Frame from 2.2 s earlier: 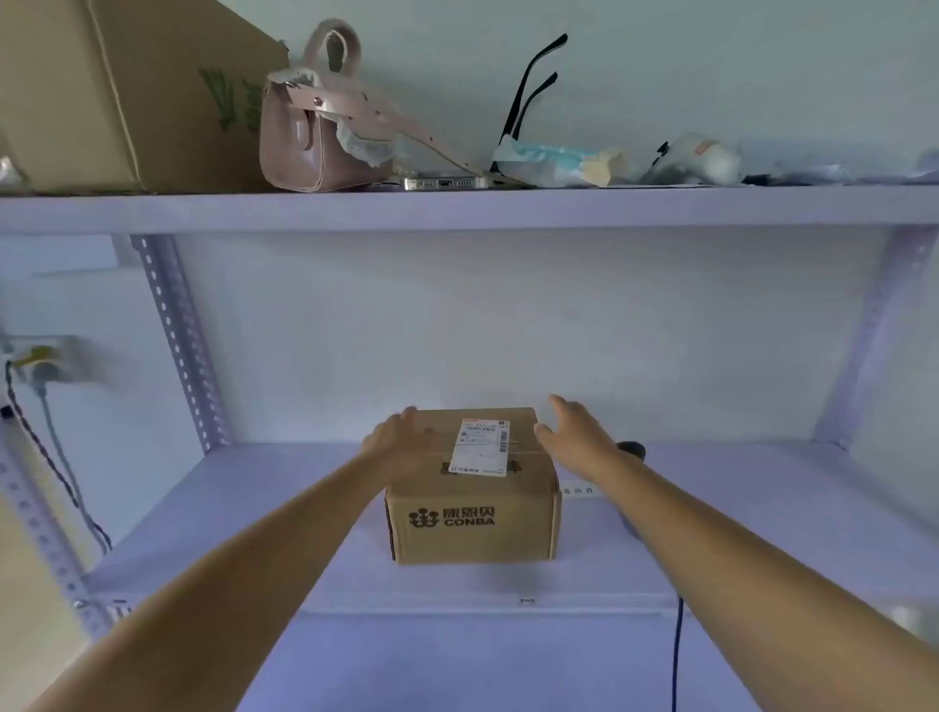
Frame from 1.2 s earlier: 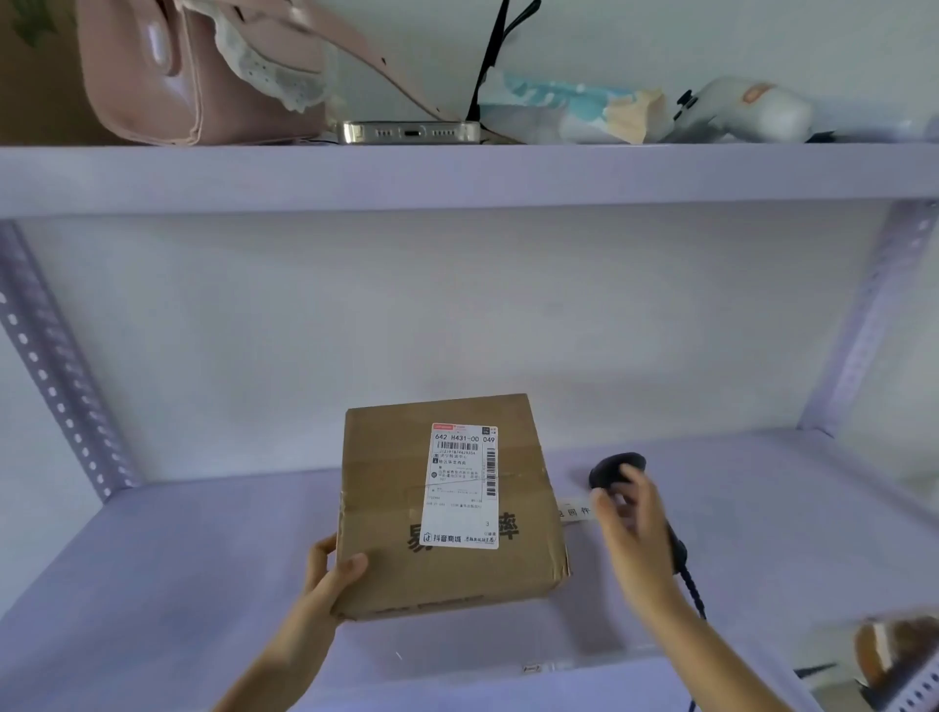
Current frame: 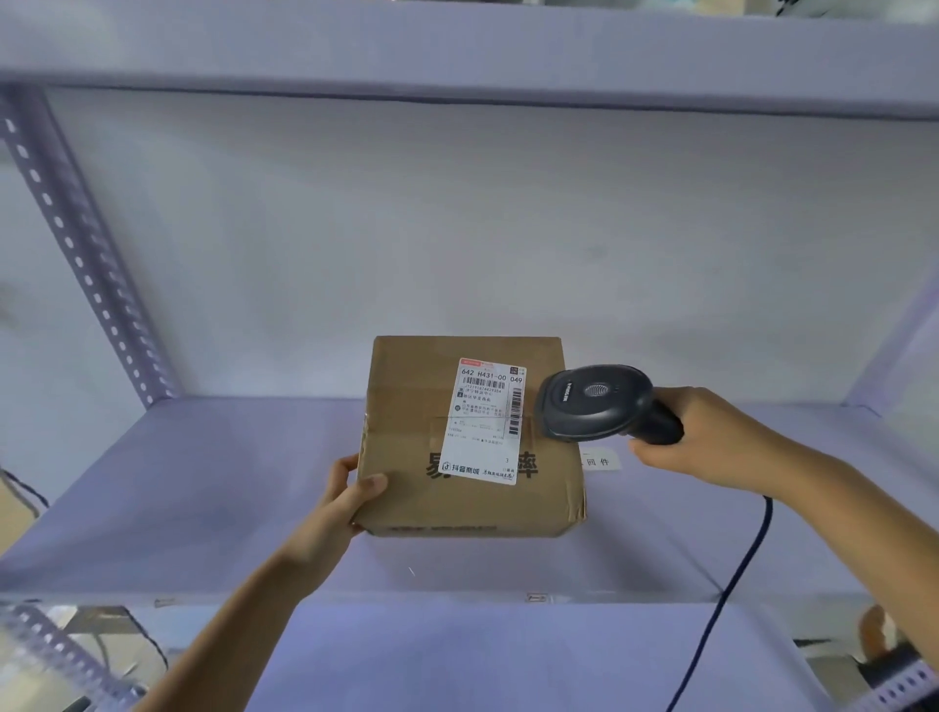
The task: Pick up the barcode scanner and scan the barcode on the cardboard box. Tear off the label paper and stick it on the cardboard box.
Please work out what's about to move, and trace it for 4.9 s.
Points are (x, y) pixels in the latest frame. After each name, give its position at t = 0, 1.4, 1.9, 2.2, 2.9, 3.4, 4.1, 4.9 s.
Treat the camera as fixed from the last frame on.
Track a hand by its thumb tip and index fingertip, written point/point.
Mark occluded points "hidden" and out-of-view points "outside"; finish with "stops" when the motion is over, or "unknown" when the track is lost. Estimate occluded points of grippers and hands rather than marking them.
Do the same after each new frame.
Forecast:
black barcode scanner: (616, 408) (663, 446) (663, 444) (667, 444) (660, 396) stops
left hand: (382, 481)/(383, 462) (384, 479)/(386, 458) (386, 479)/(386, 457) (387, 474)/(384, 460) (390, 463)/(399, 469) (392, 463)/(399, 471) (390, 461)/(399, 470) (421, 426)/(430, 403)
right hand: (634, 444)/(616, 435) (652, 448)/(665, 446) (653, 448)/(670, 447) (642, 441)/(679, 444) (588, 465)/(581, 467) (595, 457)/(586, 462) (587, 459)/(587, 465) (604, 402)/(605, 406)

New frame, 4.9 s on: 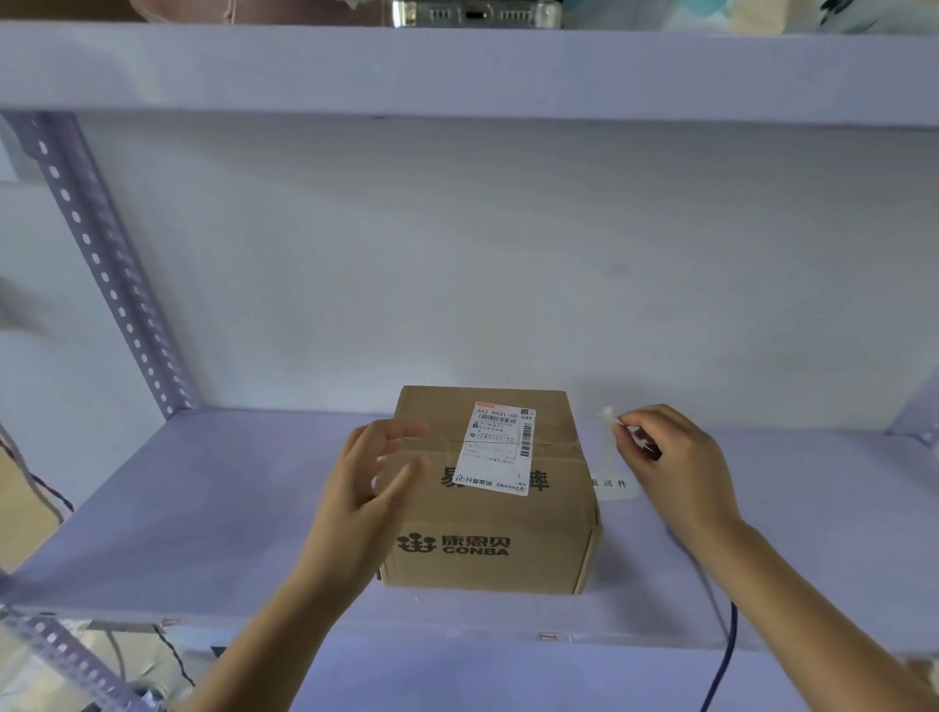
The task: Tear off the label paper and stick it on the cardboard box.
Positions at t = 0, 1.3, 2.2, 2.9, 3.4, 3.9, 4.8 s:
small white sticker label with three Chinese characters: (612, 483) (595, 466) (535, 471) (529, 480) (522, 481) (479, 489) (489, 475)
left hand: (426, 461)/(437, 435) (440, 513)/(465, 499) (513, 488)/(519, 501) (496, 517)/(509, 519) (492, 512)/(503, 519) (480, 498)/(479, 517) (447, 511)/(444, 527)
right hand: (623, 431)/(624, 436) (617, 498)/(580, 469) (541, 467)/(530, 467) (511, 479)/(513, 484) (510, 479)/(510, 488) (491, 491)/(486, 483) (511, 461)/(507, 483)

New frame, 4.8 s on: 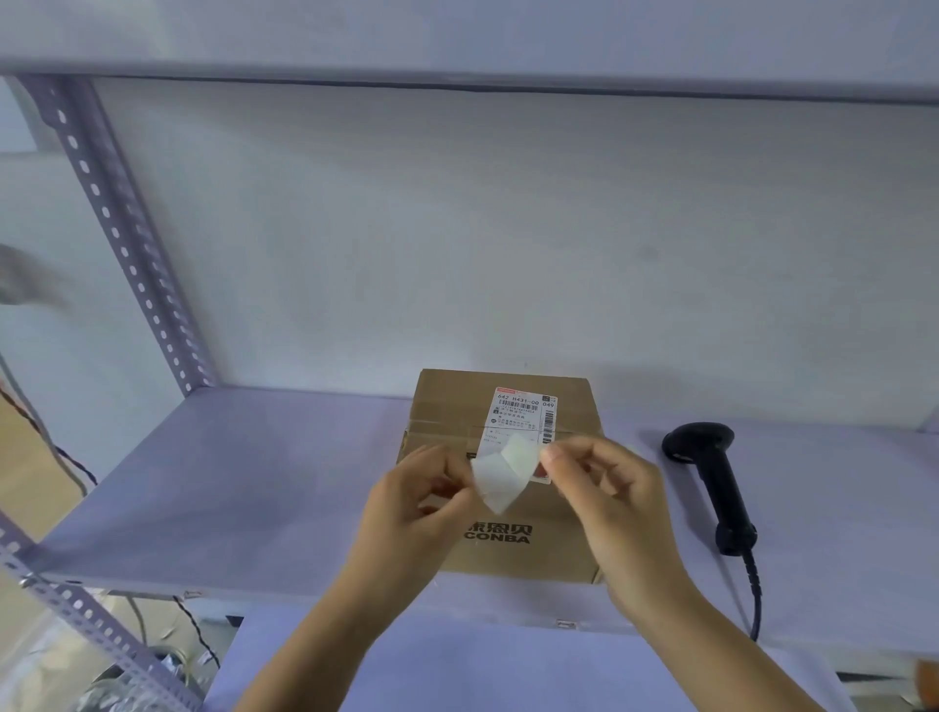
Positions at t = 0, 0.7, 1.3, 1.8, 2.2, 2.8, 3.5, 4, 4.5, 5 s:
small white sticker label with three Chinese characters: (516, 462) (530, 446) (528, 448) (524, 424) (520, 375) (512, 379) (512, 380) (522, 381) (511, 379) (513, 379)
translucent label backing paper: (490, 483) (343, 534) stops
left hand: (474, 498)/(471, 514) (307, 512)/(289, 531) (516, 424)/(534, 459) (484, 434)/(487, 456) (488, 373)/(479, 393) (485, 374)/(475, 389) (481, 371)/(466, 383) (504, 394)/(507, 367) (490, 388)/(479, 400) (457, 484)/(439, 429)
right hand: (539, 449)/(536, 471) (570, 426)/(563, 443) (533, 444)/(537, 461) (565, 414)/(564, 424) (550, 369)/(551, 386) (534, 374)/(542, 389) (534, 372)/(544, 384) (551, 386)/(540, 360) (564, 389)/(549, 371) (558, 500)/(589, 432)

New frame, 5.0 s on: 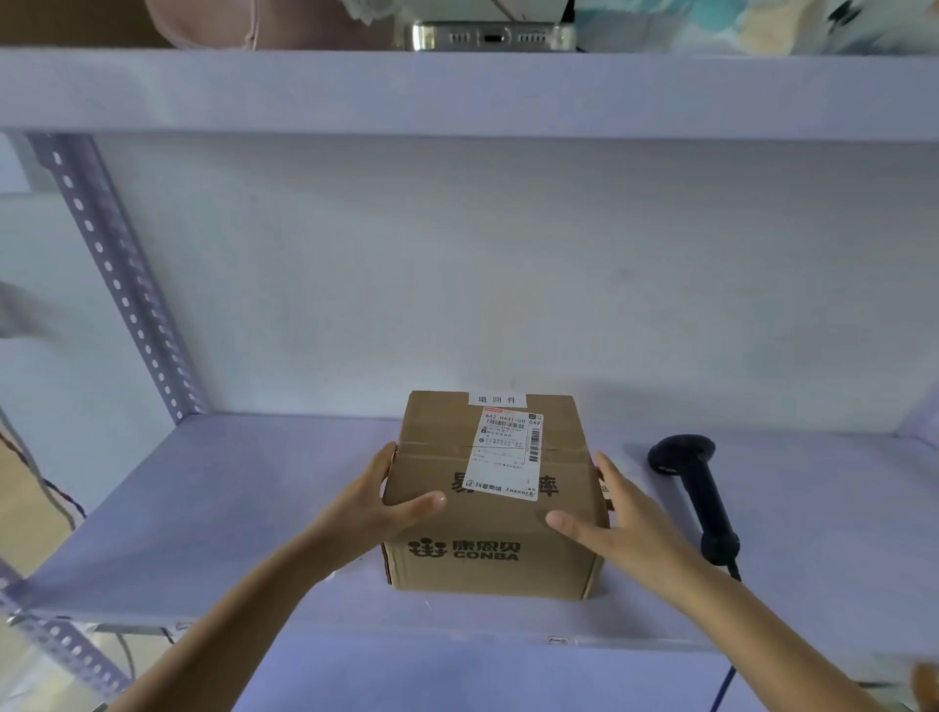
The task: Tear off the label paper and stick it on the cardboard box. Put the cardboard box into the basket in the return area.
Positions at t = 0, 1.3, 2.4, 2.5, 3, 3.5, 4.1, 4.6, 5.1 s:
brown cardboard box: (494, 493) (515, 553) outside outside outside outside outside hidden outside
small white sticker label with three Chinese characters: (497, 399) (533, 429) outside outside outside outside outside hidden outside
left hand: (445, 504)/(427, 450) (474, 685)/(394, 495) outside/(936, 606) outside/(925, 603) outside/(779, 572) outside/(828, 601) outside unknown
right hand: (543, 516)/(573, 448) (546, 689)/(661, 516) outside outside outside outside outside unknown

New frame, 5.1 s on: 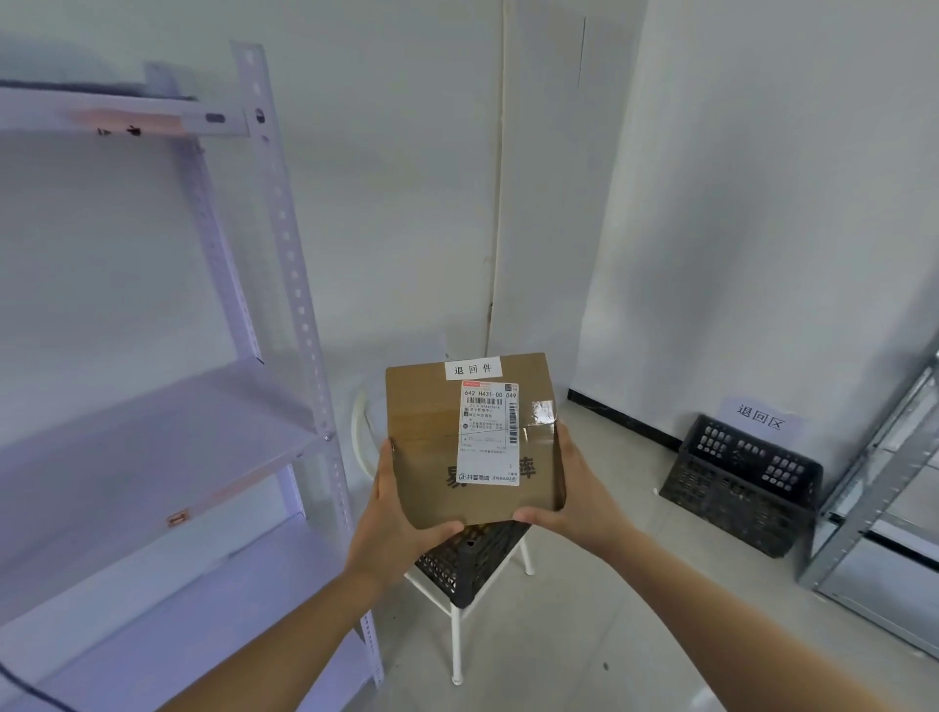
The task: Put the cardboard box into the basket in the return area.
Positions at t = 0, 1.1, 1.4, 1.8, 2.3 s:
brown cardboard box: (474, 440) (485, 393) (489, 422) (481, 466) (469, 482)
small white sticker label with three Chinese characters: (472, 368) (465, 357) (466, 392) (458, 439) (448, 456)
left hand: (470, 525)/(388, 432) (508, 429)/(439, 413) (511, 452)/(444, 446) (502, 492)/(440, 489) (486, 509)/(427, 503)
right hand: (507, 515)/(546, 413) (521, 415)/(517, 363) (525, 441)/(508, 397) (514, 481)/(500, 440) (502, 494)/(487, 455)

